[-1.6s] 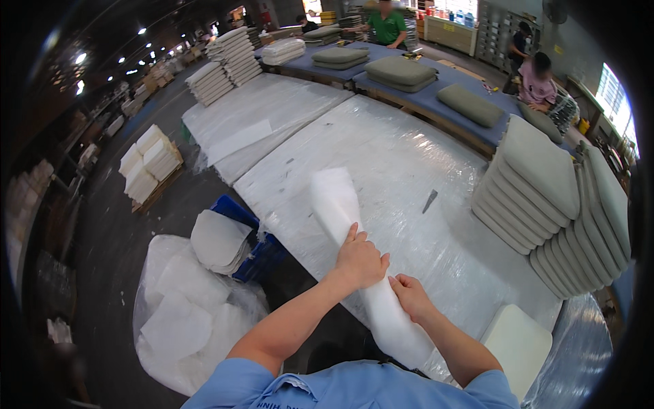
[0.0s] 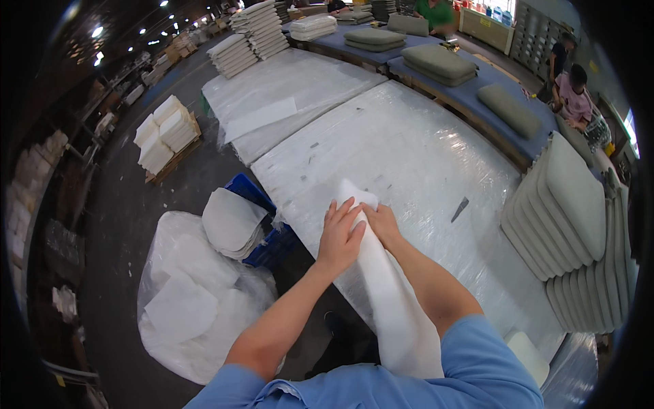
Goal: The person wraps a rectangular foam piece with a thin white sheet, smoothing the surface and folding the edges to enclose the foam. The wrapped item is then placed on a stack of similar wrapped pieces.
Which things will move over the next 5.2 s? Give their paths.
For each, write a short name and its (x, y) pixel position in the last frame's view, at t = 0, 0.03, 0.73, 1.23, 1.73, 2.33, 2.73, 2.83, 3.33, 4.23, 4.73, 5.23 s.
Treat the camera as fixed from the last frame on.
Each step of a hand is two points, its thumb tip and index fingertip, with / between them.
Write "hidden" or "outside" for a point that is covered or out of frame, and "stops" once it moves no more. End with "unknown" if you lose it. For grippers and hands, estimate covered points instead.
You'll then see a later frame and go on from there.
foam cushion wrapped in white batting sheet: (388, 286) (387, 287) (383, 300) (390, 300) (397, 292) (406, 290) (387, 283) (387, 282) (380, 281) (398, 292) (378, 291) (376, 296)
left hand: (366, 228)/(366, 214) (366, 225)/(365, 211) (372, 230)/(369, 214) (378, 222)/(370, 204) (411, 345)/(419, 332) (410, 331)/(403, 294) (406, 341)/(376, 298) (405, 342)/(378, 299) unknown
right hand: (367, 203)/(368, 210) (364, 204)/(364, 210) (368, 211)/(370, 224) (402, 276)/(399, 288) (418, 284)/(403, 294) (418, 318)/(420, 323) (399, 316)/(404, 319) (400, 311)/(405, 314) (400, 325)/(398, 322) (423, 281)/(418, 280) (385, 283)/(385, 290) (378, 255)/(373, 268)

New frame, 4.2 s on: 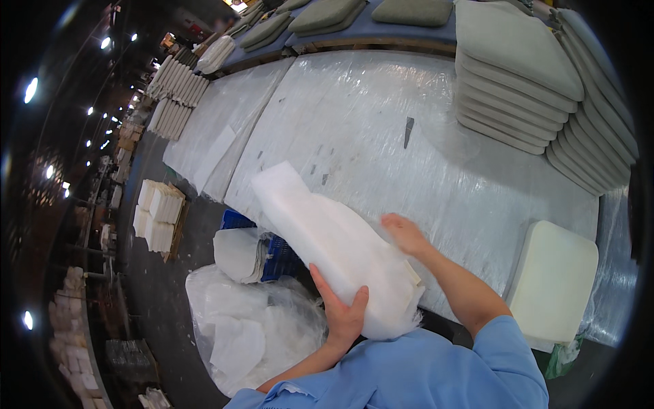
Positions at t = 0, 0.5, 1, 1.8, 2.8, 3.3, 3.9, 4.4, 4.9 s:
foam cushion wrapped in white batting sheet: (340, 251) (335, 255) (332, 261) (332, 266) (331, 268) (333, 270) (330, 265) (332, 268) (337, 268)
left hand: (365, 290)/(316, 265) (337, 266)/(299, 244) (335, 268)/(303, 242) (287, 230)/(277, 219) (293, 227)/(283, 211) (285, 225)/(278, 212) (281, 202)/(278, 192) (275, 206)/(277, 197) (274, 203)/(277, 196)
right hand: (383, 223)/(385, 224) (345, 244)/(354, 249) (318, 224)/(327, 236) (336, 225)/(341, 229) (298, 194)/(306, 200) (307, 206)/(317, 209) (281, 193)/(293, 187) (324, 206)/(332, 207) (339, 214)/(345, 219)

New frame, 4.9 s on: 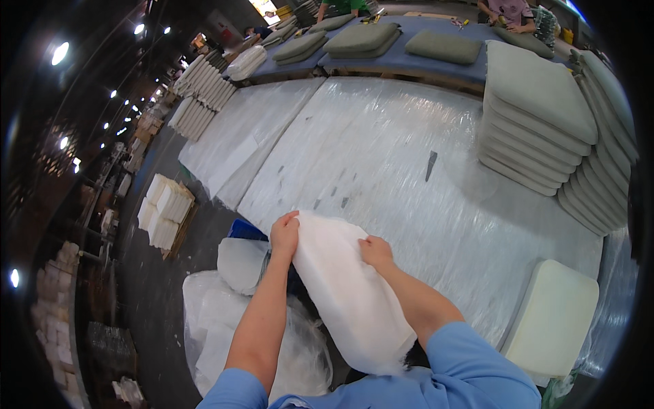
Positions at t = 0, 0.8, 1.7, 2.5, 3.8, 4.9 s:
foam cushion wrapped in white batting sheet: (347, 291) (351, 290) (348, 283) (348, 289) (359, 231) (346, 227)
left hand: (293, 220)/(296, 213) (297, 218)/(299, 212) (298, 217)/(298, 210) (294, 210)/(291, 202) (362, 257)/(352, 224) (384, 248)/(380, 241)
right hand: (355, 239)/(360, 245) (334, 217)/(335, 212) (358, 287)/(354, 277) (378, 296)/(376, 288) (403, 250)/(397, 251) (402, 272)/(415, 281)

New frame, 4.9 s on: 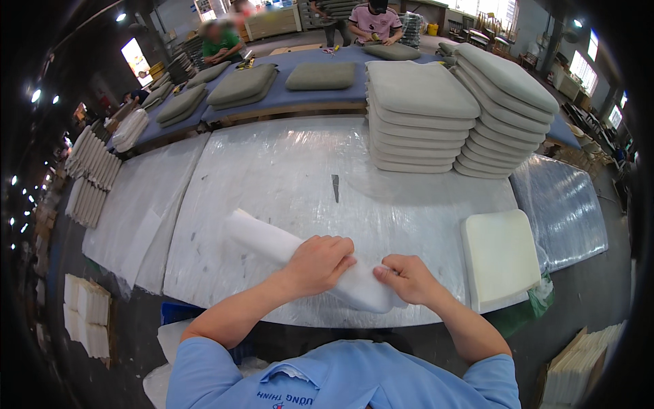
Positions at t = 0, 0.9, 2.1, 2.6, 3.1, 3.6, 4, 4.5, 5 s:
left hand: (352, 262)/(346, 258) (386, 288)/(345, 267) (311, 277)/(287, 257) (323, 251)/(311, 230) (330, 258)/(306, 227) unknown
right hand: (375, 275)/(386, 278) (355, 272)/(358, 286) (354, 269)/(349, 270) (332, 259)/(335, 266) (324, 240)/(319, 250) (321, 244)/(316, 249) (315, 249)/(310, 253) (287, 215)/(291, 225) (289, 225)/(292, 239)

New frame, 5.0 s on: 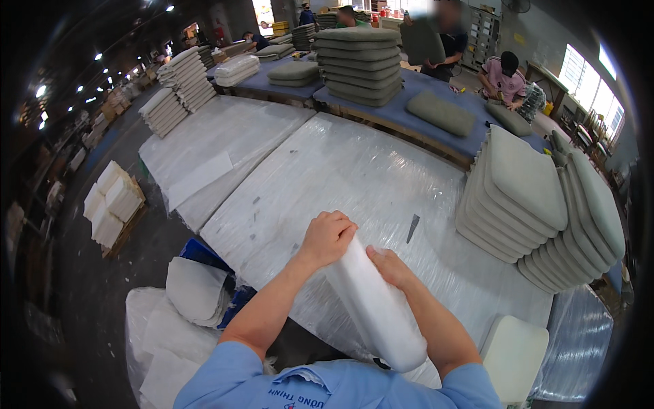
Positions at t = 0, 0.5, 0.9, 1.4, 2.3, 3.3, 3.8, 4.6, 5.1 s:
foam cushion wrapped in white batting sheet: (373, 300) (374, 303) (371, 303) (367, 300) (368, 299) (375, 304) (382, 309) (372, 315) (384, 318)
small scrap of white batting: hidden hidden (371, 255) (371, 252) (370, 249) (403, 306) (425, 319) (385, 320) (390, 332)
left hand: (354, 228)/(356, 227) (345, 216)/(351, 208) (339, 218)/(345, 229) (333, 219)/(339, 215) (327, 206)/(332, 214) (390, 297)/(406, 280) (404, 320)/(430, 293) (393, 360)/(405, 321) (394, 359)/(401, 312)
right hand: (368, 250)/(362, 262) (355, 242)/(355, 255) (364, 238)/(362, 247) (342, 233)/(340, 244) (355, 242)/(357, 246) (393, 308)/(385, 314) (413, 324)/(414, 318) (384, 324)/(378, 323) (387, 337)/(385, 331)

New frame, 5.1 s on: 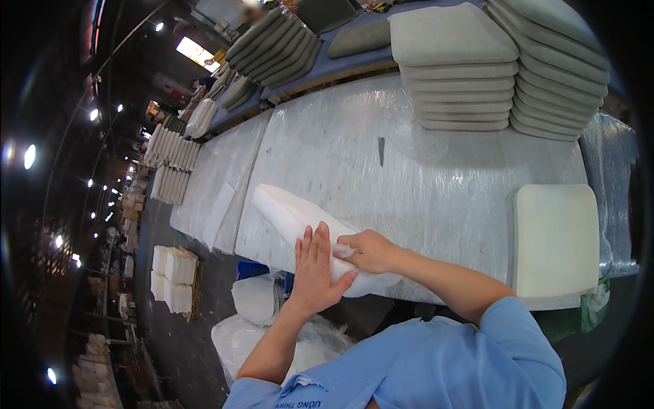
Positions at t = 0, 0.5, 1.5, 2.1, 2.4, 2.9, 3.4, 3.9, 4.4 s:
foam cushion wrapped in white batting sheet: (321, 240) (320, 242) (332, 242) (352, 245) (359, 246) (369, 239) (375, 241) (341, 237) (290, 246)
small scrap of white batting: (344, 252) (356, 258) (357, 202) (407, 230) (527, 298) (591, 298) hidden hidden hidden
left hand: (351, 275)/(322, 228) (350, 278)/(322, 230) (349, 272)/(326, 226) (343, 252)/(340, 213) (330, 261)/(346, 218) (330, 248)/(339, 221) (346, 241)/(366, 216) (307, 247)/(316, 226) (238, 254)/(233, 234)
right hand: (338, 256)/(345, 253) (354, 259)/(350, 251) (350, 203)/(351, 200) (406, 231)/(409, 224) (535, 293)/(537, 287) (587, 296)/(589, 297) (582, 308)/(581, 303) (564, 299)/(568, 291) (355, 247)/(354, 218)

